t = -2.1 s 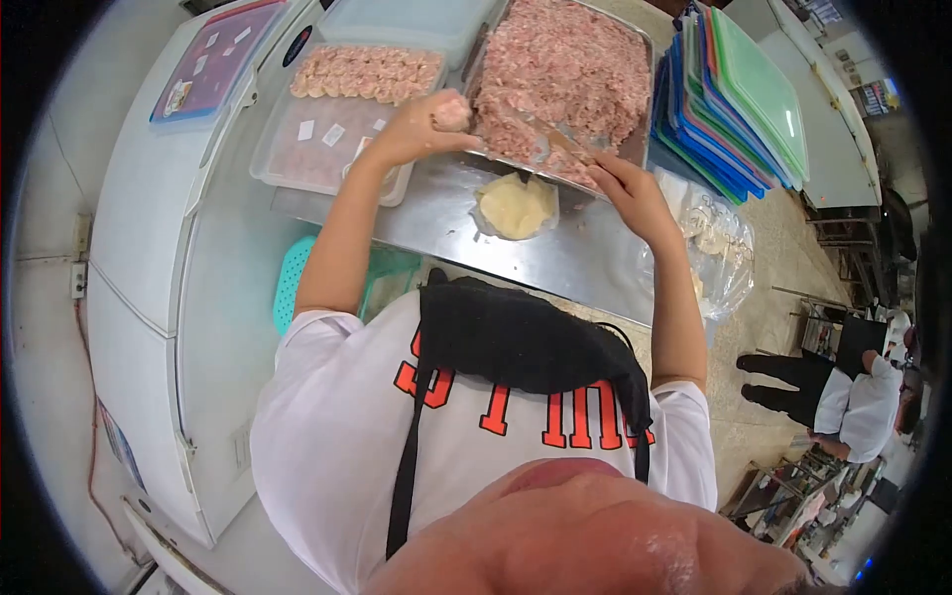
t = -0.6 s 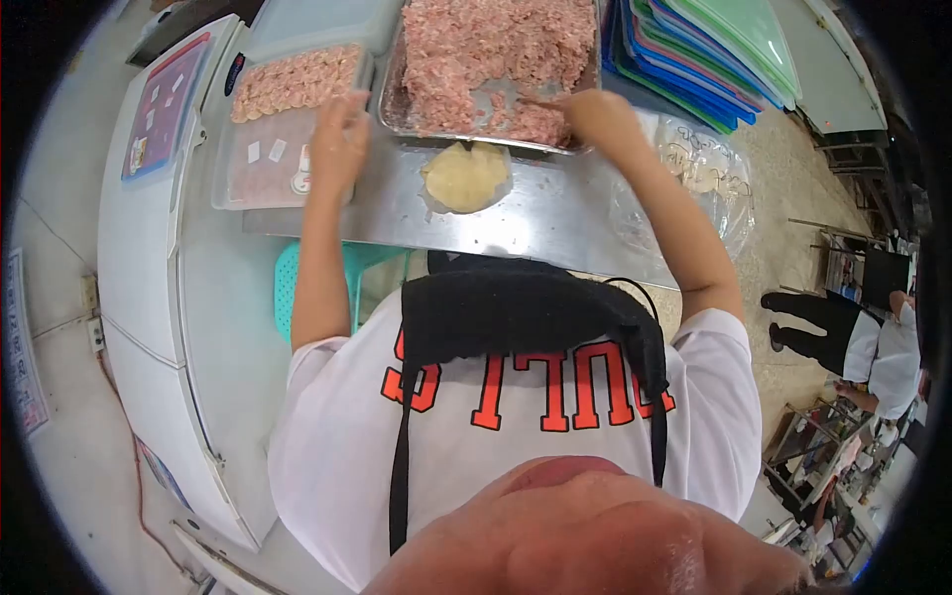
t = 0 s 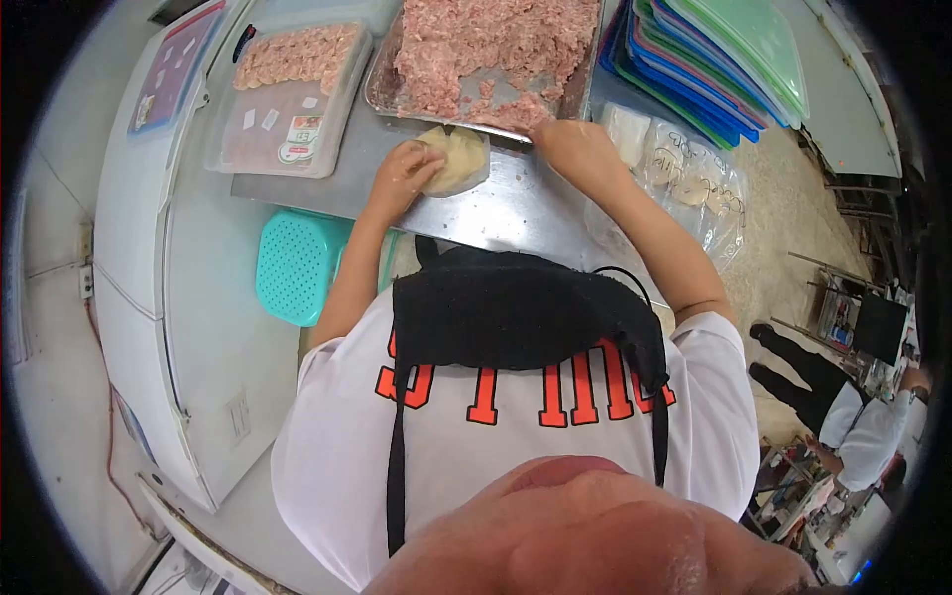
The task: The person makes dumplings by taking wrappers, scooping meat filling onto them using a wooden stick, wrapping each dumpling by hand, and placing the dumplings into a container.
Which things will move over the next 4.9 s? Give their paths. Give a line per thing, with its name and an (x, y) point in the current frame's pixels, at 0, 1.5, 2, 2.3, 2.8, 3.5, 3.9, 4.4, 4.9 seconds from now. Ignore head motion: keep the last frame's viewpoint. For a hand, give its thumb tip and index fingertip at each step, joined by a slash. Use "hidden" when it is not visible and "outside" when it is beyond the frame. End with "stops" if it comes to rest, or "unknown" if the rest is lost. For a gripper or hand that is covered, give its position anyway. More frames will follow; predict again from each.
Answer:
wooden stick: (513, 128) (422, 111) (456, 72) (487, 86) (518, 57) (459, 81) (490, 73) (483, 73) (504, 88)
meat dumpling in yellow wrapper: (434, 149) (321, 95) (407, 51) (432, 61) (450, 42) (424, 67) (391, 59) (431, 62) (333, 66)
left hand: (440, 171)/(437, 156) (311, 88)/(318, 79) (360, 30)/(402, 16) (379, 33)/(433, 28) (463, 51)/(456, 14) (451, 77)/(441, 55) (423, 73)/(428, 27) (447, 82)/(443, 48) (353, 77)/(341, 51)
right hand: (544, 135)/(550, 136) (442, 109)/(459, 110) (477, 92)/(486, 93) (531, 107)/(528, 96) (569, 83)/(569, 92) (498, 102)/(497, 82) (520, 90)/(523, 79) (525, 93)/(528, 78) (513, 106)/(507, 104)

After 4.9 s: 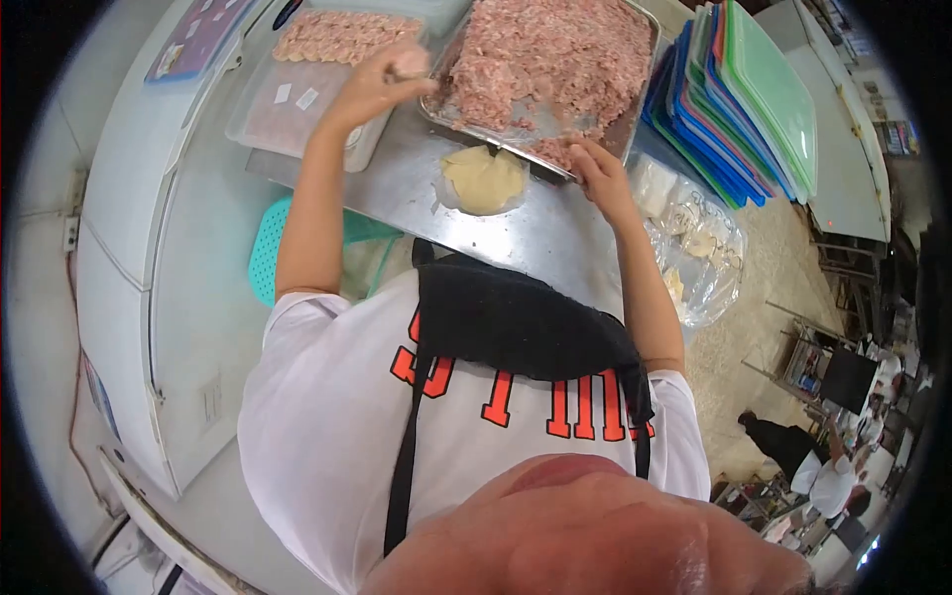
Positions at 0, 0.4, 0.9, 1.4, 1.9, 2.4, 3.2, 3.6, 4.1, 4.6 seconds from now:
wooden stick: (565, 126) (571, 110) (565, 107) (576, 153) (550, 158) (539, 152) (496, 134) (545, 158) (560, 98) (523, 105)
meat dumpling in yellow wrapper: (409, 62) (360, 77) stops
meat dumpling in yellow wrapper: hidden hidden hidden (491, 177) (455, 150) (411, 110) (444, 102) (467, 107) (493, 81) (477, 80)
left hand: (428, 80)/(418, 48) (370, 81)/(351, 51) (374, 83)/(369, 47) (490, 185)/(494, 166) (454, 142)/(458, 139) (405, 114)/(411, 92) (442, 93)/(455, 92) (464, 89)/(473, 83) (493, 78)/(503, 59) (442, 42)/(489, 50)
right hand: (572, 147)/(563, 141) (581, 134)/(566, 137) (584, 140)/(578, 136) (607, 165)/(617, 170) (574, 159)/(586, 169) (570, 159)/(581, 164) (515, 130)/(523, 140) (584, 164)/(593, 168) (574, 113)/(568, 118) (559, 139)/(557, 121)

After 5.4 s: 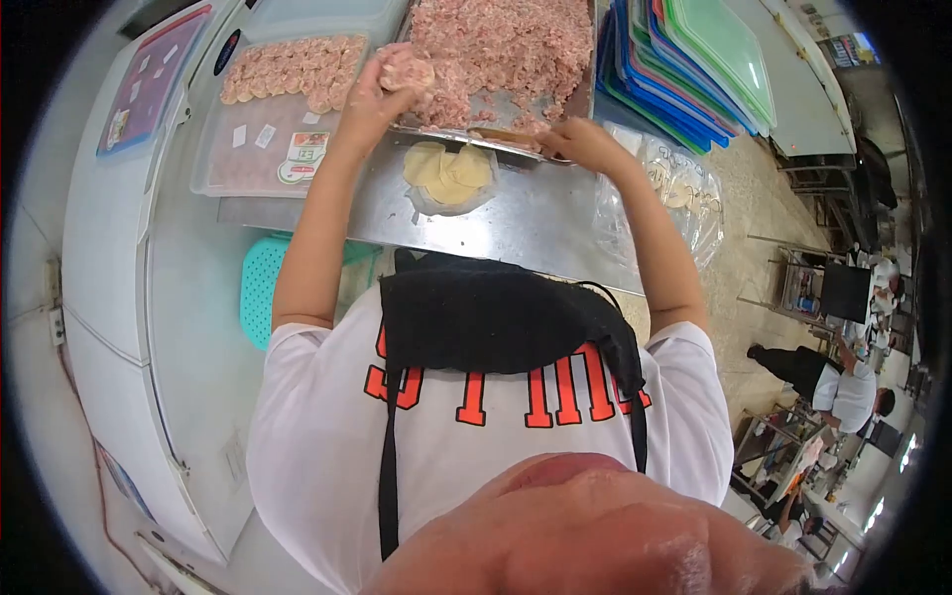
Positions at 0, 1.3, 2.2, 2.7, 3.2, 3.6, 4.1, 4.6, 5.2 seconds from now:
wooden stick: (509, 137) (519, 99) (584, 113) (524, 102) (539, 99) (540, 107) (456, 58) (517, 95) (512, 93)
meat dumpling in yellow wrapper: (406, 71) (465, 89) (502, 98) (453, 93) (284, 112) (298, 103) stops
left hand: (417, 85)/(400, 42) (492, 100)/(479, 76) (527, 121)/(509, 84) (478, 113)/(470, 81) (295, 115)/(279, 95) (305, 103)/(285, 77) (371, 127)/(371, 102) (429, 162)/(429, 153) (418, 138)/(420, 138)
right hand: (541, 132)/(555, 143) (559, 119)/(556, 101) (621, 128)/(613, 111) (571, 123)/(563, 101) (563, 131)/(561, 115) (554, 128)/(552, 121) (482, 56)/(499, 59) (549, 92)/(560, 93) (542, 93)/(558, 98)

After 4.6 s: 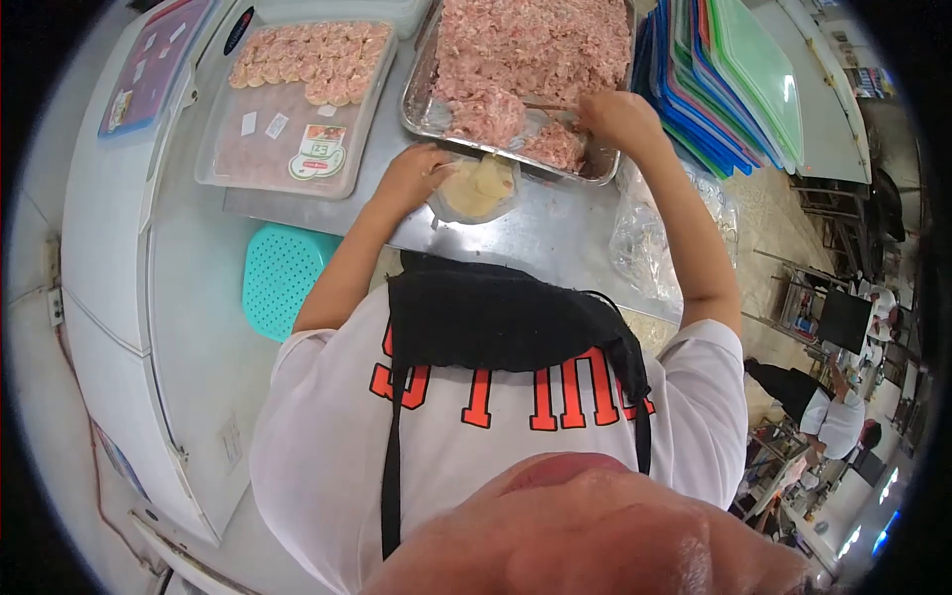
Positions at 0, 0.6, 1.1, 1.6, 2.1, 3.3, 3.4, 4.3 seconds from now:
wooden stick: (550, 107) (544, 103) (540, 8) (517, 46) (531, 120) hidden hidden hidden
left hand: (450, 168)/(450, 157) (444, 148)/(445, 146) (443, 148)/(452, 140) (448, 154)/(450, 141) (470, 199)/(481, 178) (449, 61)/(425, 22) (448, 61)/(424, 22) (452, 58)/(437, 25)
right hand: (584, 109)/(595, 110) (576, 108)/(591, 114) outside/(575, 2) (541, 44)/(552, 43) (550, 125)/(557, 125) outside/(527, 1) (517, 13)/(525, 15) (569, 28)/(584, 34)

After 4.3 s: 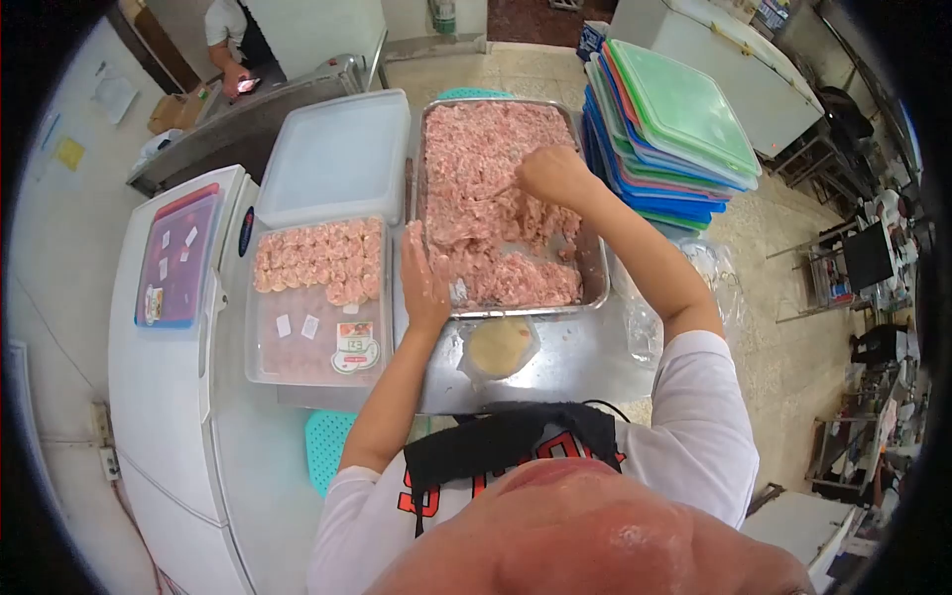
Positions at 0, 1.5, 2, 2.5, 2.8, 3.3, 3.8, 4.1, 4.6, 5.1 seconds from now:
wooden stick: hidden hidden hidden hidden hidden hidden (551, 263) (566, 276) stops
right hand: (523, 177)/(536, 176) (550, 185)/(554, 185) (554, 221)/(557, 220) (495, 230)/(503, 228) (539, 206)/(550, 202) (526, 188)/(533, 187) (556, 260)/(573, 256) (575, 279)/(588, 274) (587, 286)/(603, 284) (600, 267)/(617, 266)

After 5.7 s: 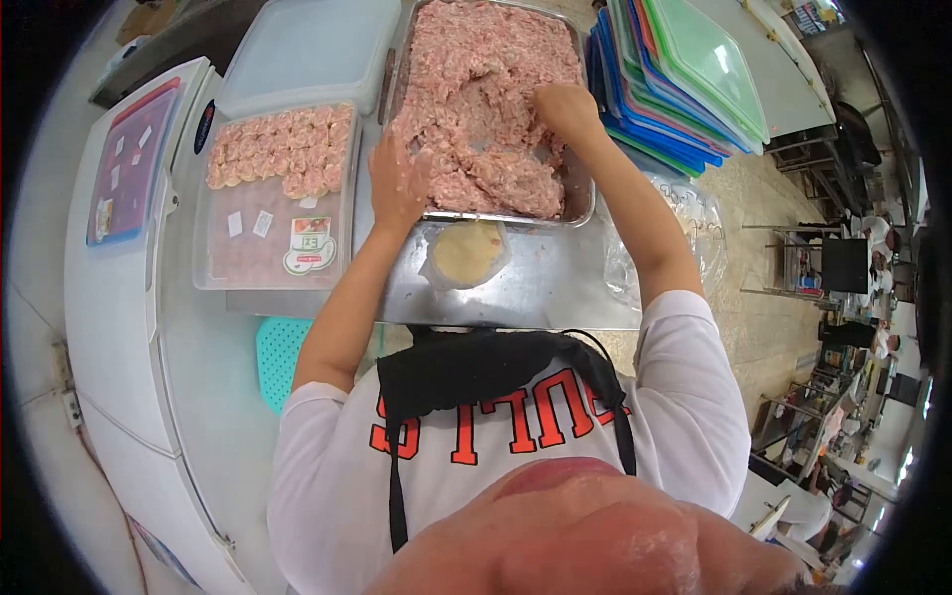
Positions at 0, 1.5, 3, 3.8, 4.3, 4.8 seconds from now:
wooden stick: hidden hidden (479, 133) (578, 81) (582, 128) (584, 188)
right hand: (546, 97)/(549, 99) (476, 150)/(485, 148) (511, 123)/(528, 122) (603, 69)/(608, 75) (579, 125)/(582, 127) (617, 194)/(629, 197)

